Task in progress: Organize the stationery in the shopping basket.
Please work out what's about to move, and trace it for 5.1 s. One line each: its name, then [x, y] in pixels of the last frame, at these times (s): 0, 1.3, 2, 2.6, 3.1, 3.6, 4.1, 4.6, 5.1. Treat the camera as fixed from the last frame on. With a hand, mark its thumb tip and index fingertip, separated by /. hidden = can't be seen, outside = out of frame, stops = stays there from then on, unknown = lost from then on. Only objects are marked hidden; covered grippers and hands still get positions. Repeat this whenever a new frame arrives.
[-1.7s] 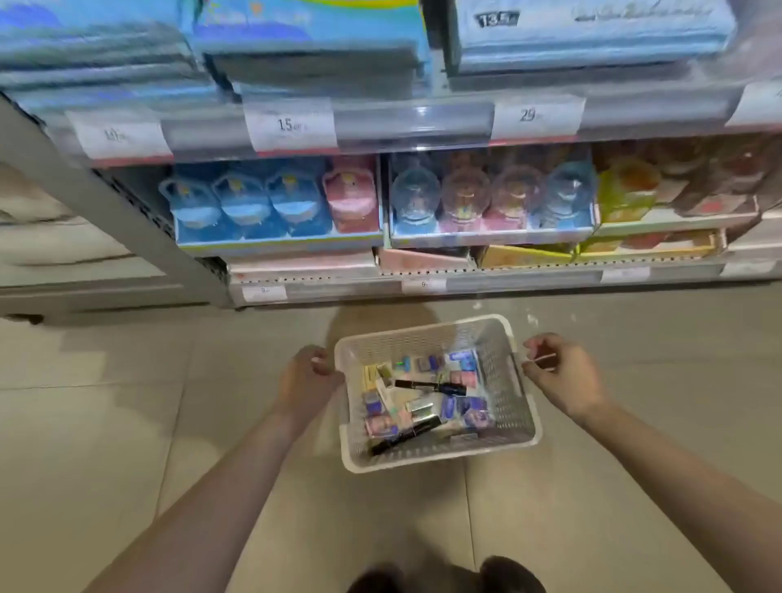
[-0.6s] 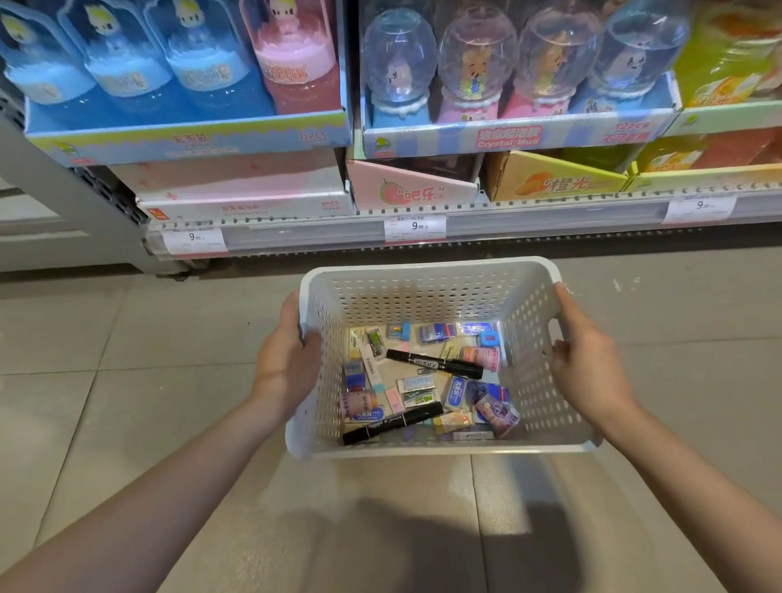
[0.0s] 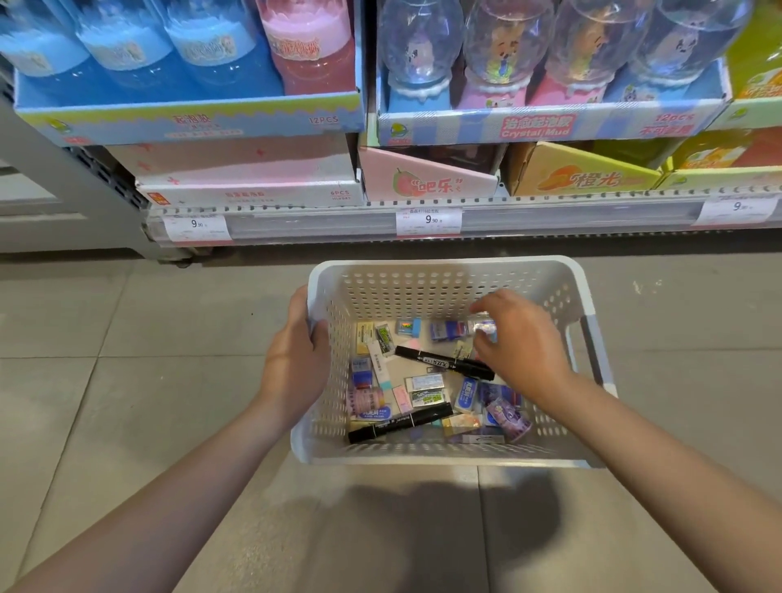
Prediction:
black marker: [445, 363] [443, 358] [444, 358] [447, 326] [450, 331] [456, 323] [466, 324] stops
black marker: [401, 422] [401, 422] [401, 422] [401, 422] [401, 422] [401, 422] [401, 422] [397, 430] [462, 333]
blue eraser with red stripe: [447, 329] [451, 338] [456, 362] [461, 385] stops
right hand: [477, 327]/[469, 304] [456, 367]/[446, 346] [450, 363]/[438, 344] [475, 332]/[452, 309] [476, 333]/[458, 312] [483, 326]/[470, 308] [421, 423]/[419, 411] [421, 432]/[423, 425] [501, 331]/[488, 329]

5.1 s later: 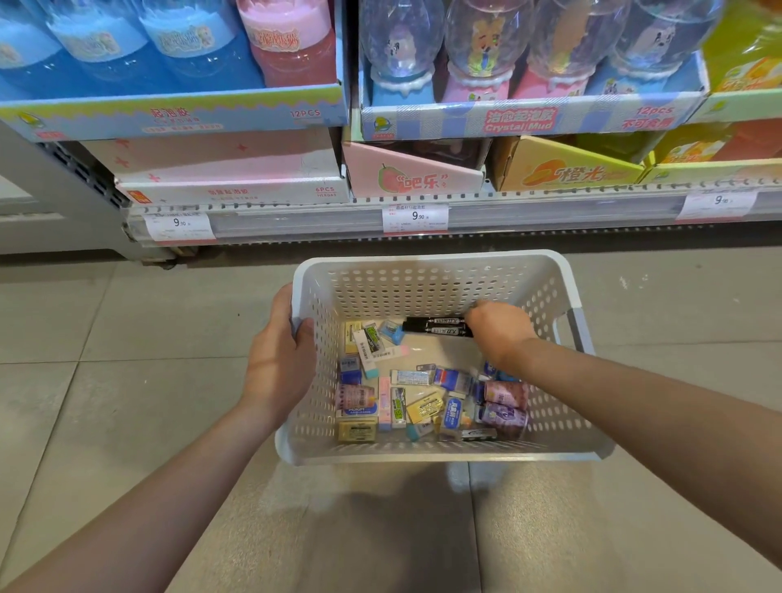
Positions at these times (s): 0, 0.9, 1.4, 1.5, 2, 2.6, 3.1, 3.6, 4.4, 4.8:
pink cylindrical eraser: [358, 397] [358, 397] [358, 397] [358, 397] [358, 397] [358, 397] [358, 397] [340, 413] [383, 331] [383, 327]
green and white eraser: [373, 339] [373, 339] [373, 339] [373, 337] hidden hidden hidden hidden [382, 377] [382, 377]
right hand: [490, 328]/[478, 326] [495, 327]/[483, 322] [421, 334]/[418, 314] [390, 357]/[377, 324] [366, 383]/[347, 333] [367, 386]/[343, 353] [352, 420]/[341, 397] [348, 422]/[345, 403] [384, 342]/[377, 317] [423, 363]/[402, 333]

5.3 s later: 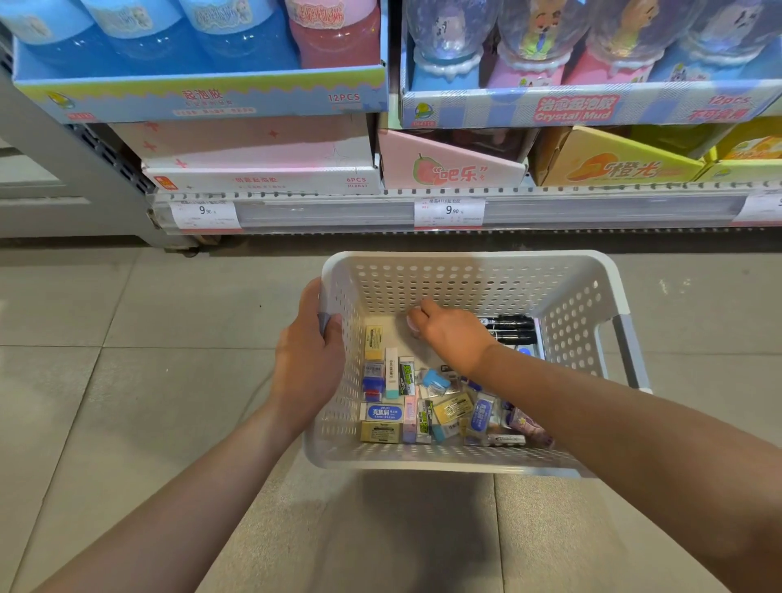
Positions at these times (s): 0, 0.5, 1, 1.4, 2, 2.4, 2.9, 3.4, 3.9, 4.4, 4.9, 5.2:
pink cylindrical eraser: [535, 402] [535, 402] [537, 401] [464, 362] [400, 318] [383, 319] [388, 319] [390, 322] stops
right hand: [434, 331]/[411, 308] [469, 372]/[471, 365] [531, 409]/[517, 380] [434, 347]/[449, 355] [381, 340]/[397, 317] [399, 340]/[383, 319] [405, 351]/[390, 330] [392, 352]/[376, 327] [377, 388]/[359, 351] [388, 391]/[370, 362] [366, 382]/[362, 362] [377, 383]/[367, 346]

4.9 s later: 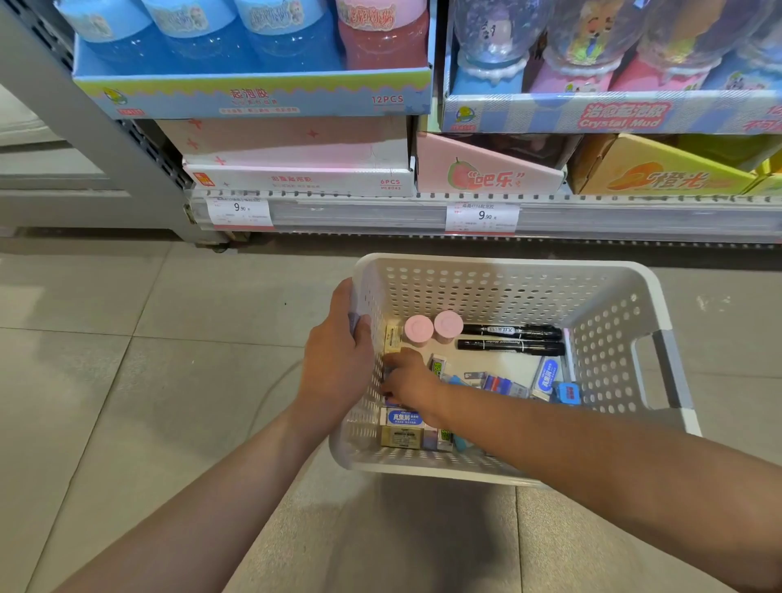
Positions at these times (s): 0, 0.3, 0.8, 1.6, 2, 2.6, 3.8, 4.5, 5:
purple cylindrical eraser with pink cap: [566, 441] [566, 441] [566, 441] [566, 441] [575, 449] [419, 332] [395, 324] stops
yellow eraser: [392, 337] [391, 343] [392, 381] hidden hidden hidden hidden hidden hidden
right hand: [388, 385]/[384, 365] [399, 387]/[390, 349] [398, 403]/[376, 384] [565, 381]/[545, 365] [554, 437]/[543, 408] [412, 325]/[422, 321] [405, 339]/[387, 315] [426, 343]/[405, 321] [423, 364]/[402, 330]

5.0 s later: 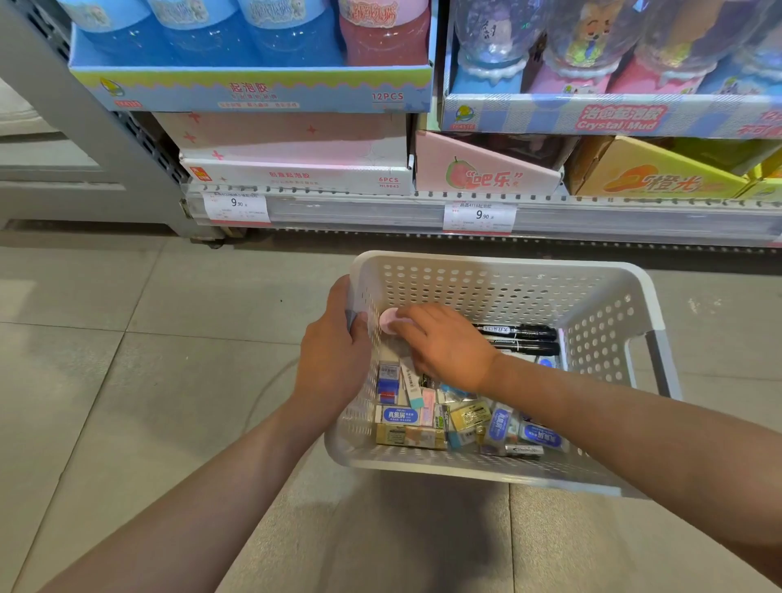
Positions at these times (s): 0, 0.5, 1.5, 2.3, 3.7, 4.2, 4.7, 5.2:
blue eraser with red stripe: [387, 383] [387, 383] [425, 379] [406, 366] [405, 353] stops
blue eraser with red stripe: [514, 385] [514, 385] [514, 385] [514, 385] [509, 374] [513, 369] [475, 382] [437, 384]
right hand: [419, 362]/[399, 329] [386, 396]/[386, 355] [428, 359]/[406, 365] [412, 370]/[420, 362] [513, 380]/[515, 352] [504, 371]/[509, 350] [474, 390]/[459, 356] [441, 378]/[436, 368]

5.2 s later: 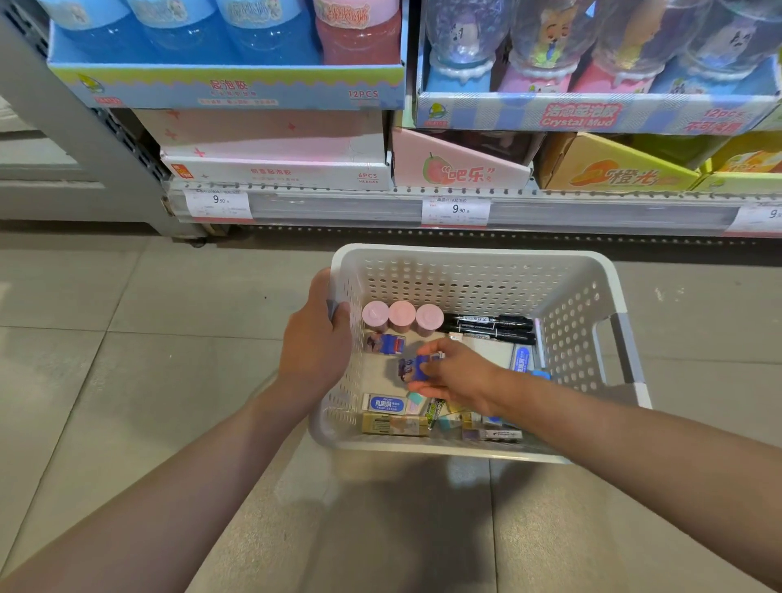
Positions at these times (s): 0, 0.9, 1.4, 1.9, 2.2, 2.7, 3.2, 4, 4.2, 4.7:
blue eraser with red stripe: [415, 368] [385, 359] stops
blue eraser with red stripe: [523, 401] [523, 401] [523, 401] [523, 401] [523, 401] [509, 398] [430, 371] [380, 379] stops
right hand: [422, 367]/[417, 357] [398, 356]/[405, 356] [403, 351]/[410, 342] [470, 360]/[465, 363] [499, 364]/[494, 364] [512, 402]/[494, 380] [421, 378]/[421, 365] [383, 378]/[393, 372] [396, 381]/[401, 376] [400, 412]/[366, 412]

